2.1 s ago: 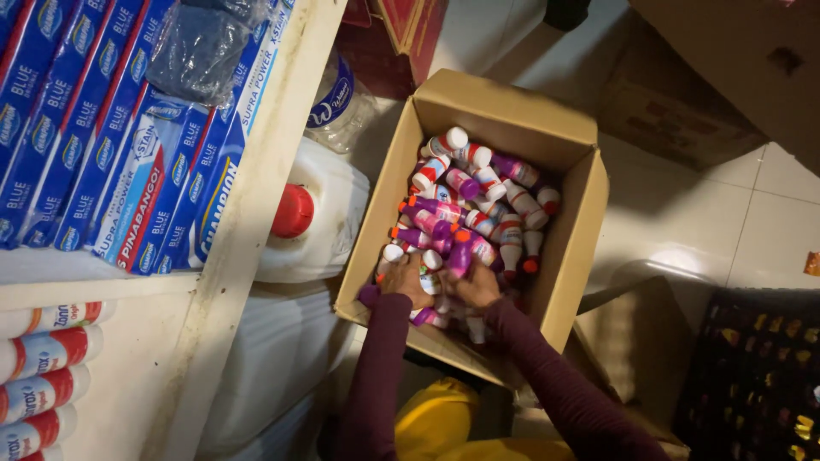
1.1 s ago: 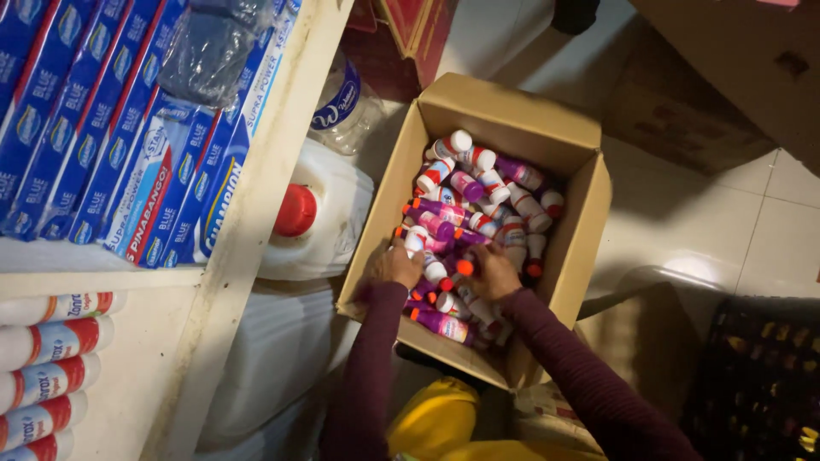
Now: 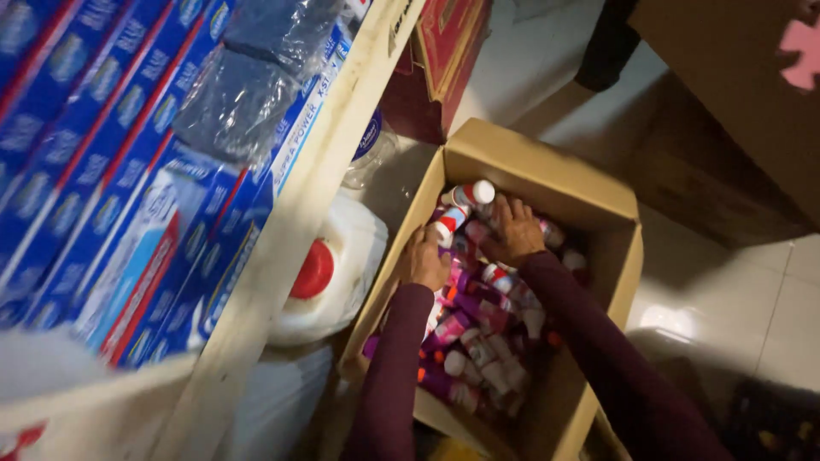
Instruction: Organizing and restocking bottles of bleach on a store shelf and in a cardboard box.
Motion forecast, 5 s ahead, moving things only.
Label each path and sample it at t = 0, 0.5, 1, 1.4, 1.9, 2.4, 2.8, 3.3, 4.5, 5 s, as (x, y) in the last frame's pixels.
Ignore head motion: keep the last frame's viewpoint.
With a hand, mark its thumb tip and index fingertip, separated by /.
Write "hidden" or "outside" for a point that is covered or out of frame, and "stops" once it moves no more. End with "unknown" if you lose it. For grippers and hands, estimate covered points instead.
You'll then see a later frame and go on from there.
small white bleach bottle with red cap: hidden hidden hidden hidden hidden hidden hidden hidden (438, 236) (434, 213)
small white bleach bottle with red cap: hidden hidden hidden hidden (430, 304) (446, 302) (460, 307) (455, 304) (439, 241) (446, 213)
small purple bleach bottle with orange cap: hidden hidden hidden hidden hidden hidden hidden (460, 222) (501, 224) (512, 198)
left hand: (447, 256)/(432, 224) (451, 248)/(434, 227) (457, 291)/(453, 254) (467, 332)/(453, 283) (449, 301)/(434, 300) (461, 296)/(449, 287) (467, 311)/(462, 288) (467, 302)/(456, 291) (451, 233)/(439, 220) (451, 213)/(442, 199)
right hand: (486, 239)/(500, 194) (480, 243)/(481, 211) (489, 277)/(479, 248) (489, 312)/(477, 280) (479, 324)/(477, 292) (467, 250)/(456, 237) (436, 231)/(430, 226) (450, 224)/(461, 206) (521, 187)/(492, 197) (514, 188)/(504, 189)

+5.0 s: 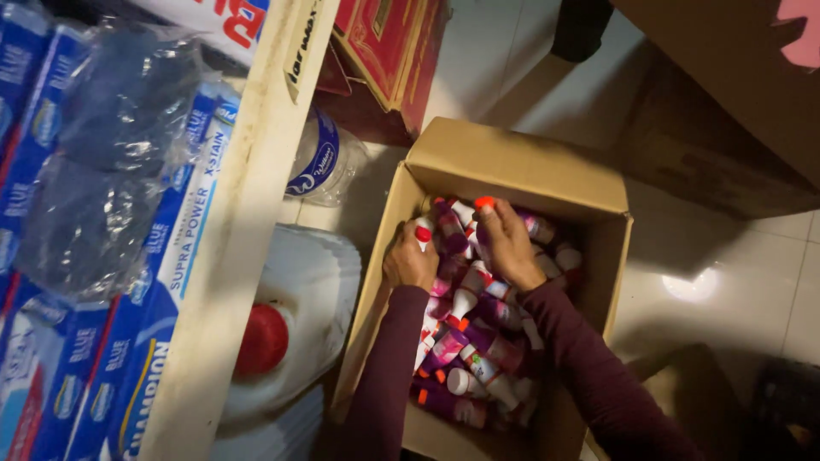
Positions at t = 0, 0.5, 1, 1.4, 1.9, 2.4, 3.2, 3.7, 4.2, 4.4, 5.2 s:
small white bleach bottle with red cap: (422, 238) (429, 262) (428, 267) (416, 299) (420, 353) outside (418, 443) (401, 357) (401, 276) (400, 274) (397, 265)
small purple bleach bottle with orange cap: (486, 220) (465, 249) (457, 250) (445, 248) (472, 337) (459, 405) hidden hidden hidden hidden hidden
left hand: (427, 237)/(416, 223) (433, 270)/(419, 236) (434, 280)/(424, 266) (425, 305)/(420, 291) (430, 352)/(426, 335) (425, 446)/(413, 426) (418, 395)/(430, 377) (421, 364)/(412, 332) (417, 277)/(390, 259) (419, 275)/(389, 259) (416, 268)/(388, 250)
right hand: (485, 210)/(476, 210) (451, 257)/(462, 229) (437, 256)/(463, 231) (432, 252)/(451, 241) (472, 355)/(489, 340) (489, 414)/(479, 388) outside/(476, 424) (429, 373)/(433, 335) (431, 275)/(423, 237) (426, 258)/(430, 237) (426, 262)/(425, 245)

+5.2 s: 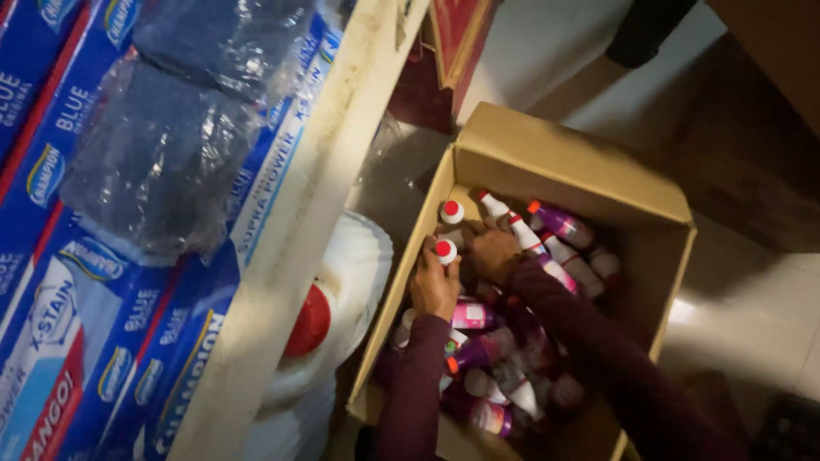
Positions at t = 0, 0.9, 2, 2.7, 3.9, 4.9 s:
small white bleach bottle with red cap: (445, 251) (448, 246) (453, 240) (478, 222) stops
small white bleach bottle with red cap: (464, 237) (465, 187) stops
small white bleach bottle with red cap: hidden hidden hidden hidden (509, 234) (459, 251)
left hand: (458, 258)/(431, 235) (457, 251)/(429, 230) (452, 251)/(429, 228) (472, 246)/(466, 222) (459, 259)/(435, 250) (444, 255)/(430, 256)
right hand: (464, 255)/(465, 237) (486, 226)/(481, 186) (475, 221)/(486, 197) (499, 289)/(489, 238) (530, 233)/(525, 227) (476, 272)/(475, 237)

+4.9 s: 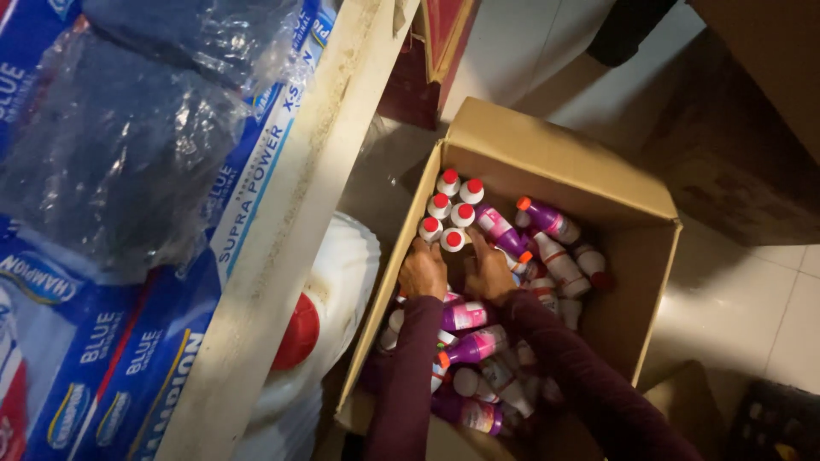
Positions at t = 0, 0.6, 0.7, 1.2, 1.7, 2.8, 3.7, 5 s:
left hand: (437, 244)/(423, 245) (427, 322)/(421, 312) (415, 335)/(414, 313) (421, 366)/(413, 348) (419, 327)/(405, 329) outside (383, 393)/(370, 388) (429, 314)/(426, 304)
right hand: (469, 259)/(468, 226) (517, 388)/(501, 341) (542, 425)/(540, 388) outside/(602, 431) (583, 459)/(583, 431) outside outside (500, 307)/(498, 279)

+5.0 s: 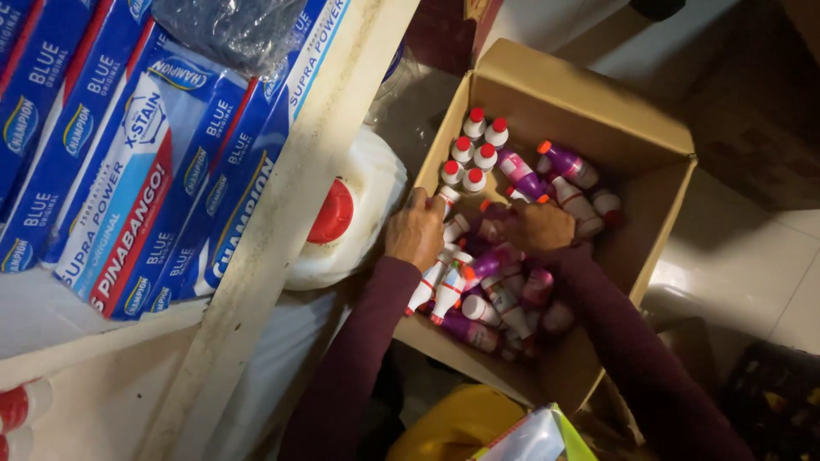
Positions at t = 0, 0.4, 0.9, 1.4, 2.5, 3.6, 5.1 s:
small white bleach bottle with red cap: (445, 200) (445, 200) (444, 189) hidden (472, 210) (471, 184) (471, 184)
small purple bleach bottle with orange cap: (520, 175) (520, 175) (520, 175) (520, 175) (520, 175) (507, 162) (524, 137)
left hand: (437, 220)/(435, 210) (436, 222)/(435, 218) (434, 217)/(432, 209) (434, 213)/(433, 210) (443, 208)/(442, 178) (506, 210)/(499, 198) (456, 208)/(452, 206)
right hand: (501, 223)/(502, 200) (458, 230)/(464, 205) (427, 228)/(420, 204) (439, 220)/(435, 207) (470, 222)/(478, 195) (510, 191)/(531, 164) (510, 177)/(525, 146)

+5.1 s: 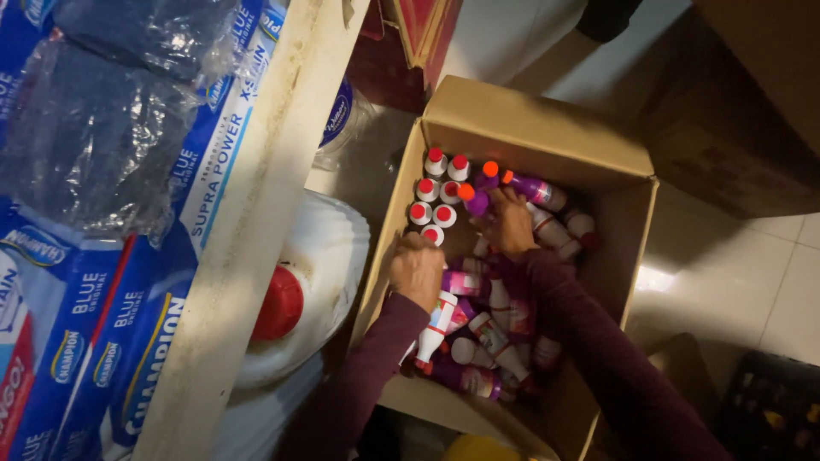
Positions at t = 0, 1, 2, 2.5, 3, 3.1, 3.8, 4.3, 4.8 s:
small white bleach bottle with red cap: (432, 236) (432, 236) (417, 243) (411, 245) stops
small white bleach bottle with red cap: hidden hidden hidden (437, 266) (435, 260) (442, 259) (444, 241) (430, 241) (432, 248)
left hand: (419, 258)/(416, 255) (466, 229)/(467, 218) (421, 242)/(418, 233) (430, 269)/(426, 270) (429, 281)/(417, 251) (445, 283)/(429, 251) (430, 263)/(433, 246) (419, 259)/(419, 249) (420, 289)/(417, 285)
right hand: (473, 220)/(484, 190) (474, 239)/(474, 218) (445, 294)/(437, 260) (438, 278)/(436, 267) (439, 281)/(439, 242) (435, 278)/(438, 251) (456, 250)/(461, 241) (452, 312)/(437, 289) (451, 322)/(423, 293)

